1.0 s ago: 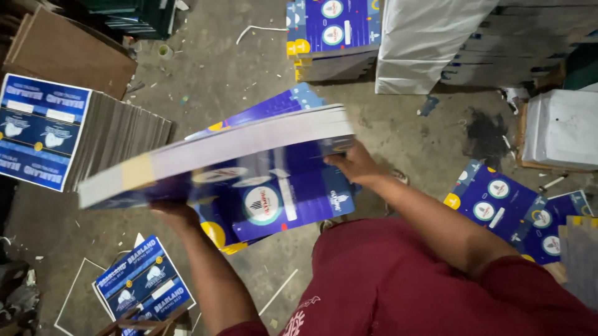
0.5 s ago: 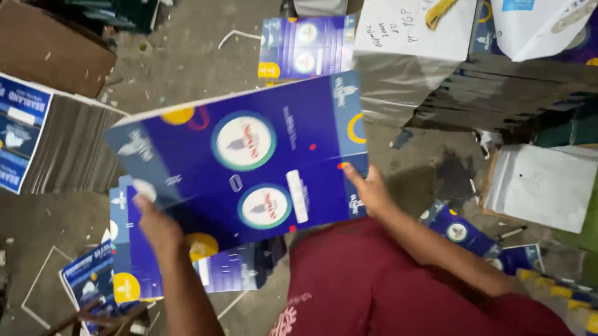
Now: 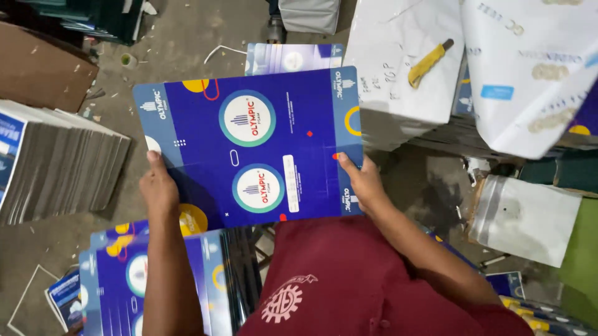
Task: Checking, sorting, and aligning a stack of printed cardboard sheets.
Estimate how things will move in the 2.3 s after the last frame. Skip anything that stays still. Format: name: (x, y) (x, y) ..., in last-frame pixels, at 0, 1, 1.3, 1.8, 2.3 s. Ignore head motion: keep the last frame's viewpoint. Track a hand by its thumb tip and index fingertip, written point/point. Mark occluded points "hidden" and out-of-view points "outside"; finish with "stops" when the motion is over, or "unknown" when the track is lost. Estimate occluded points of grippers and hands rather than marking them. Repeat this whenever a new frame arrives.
bundle of blue Olympic printed cardboard sheets: (250, 147) (259, 71) (263, 75) (241, 85) (241, 85)
left hand: (152, 152)/(172, 176) (227, 83)/(230, 100) (230, 82)/(229, 100) (261, 130)/(258, 134) (342, 148)/(336, 155)
right hand: (340, 155)/(336, 155) (321, 113)/(329, 120) (305, 151)/(319, 154) (315, 195)/(323, 193) (349, 170)/(349, 167)

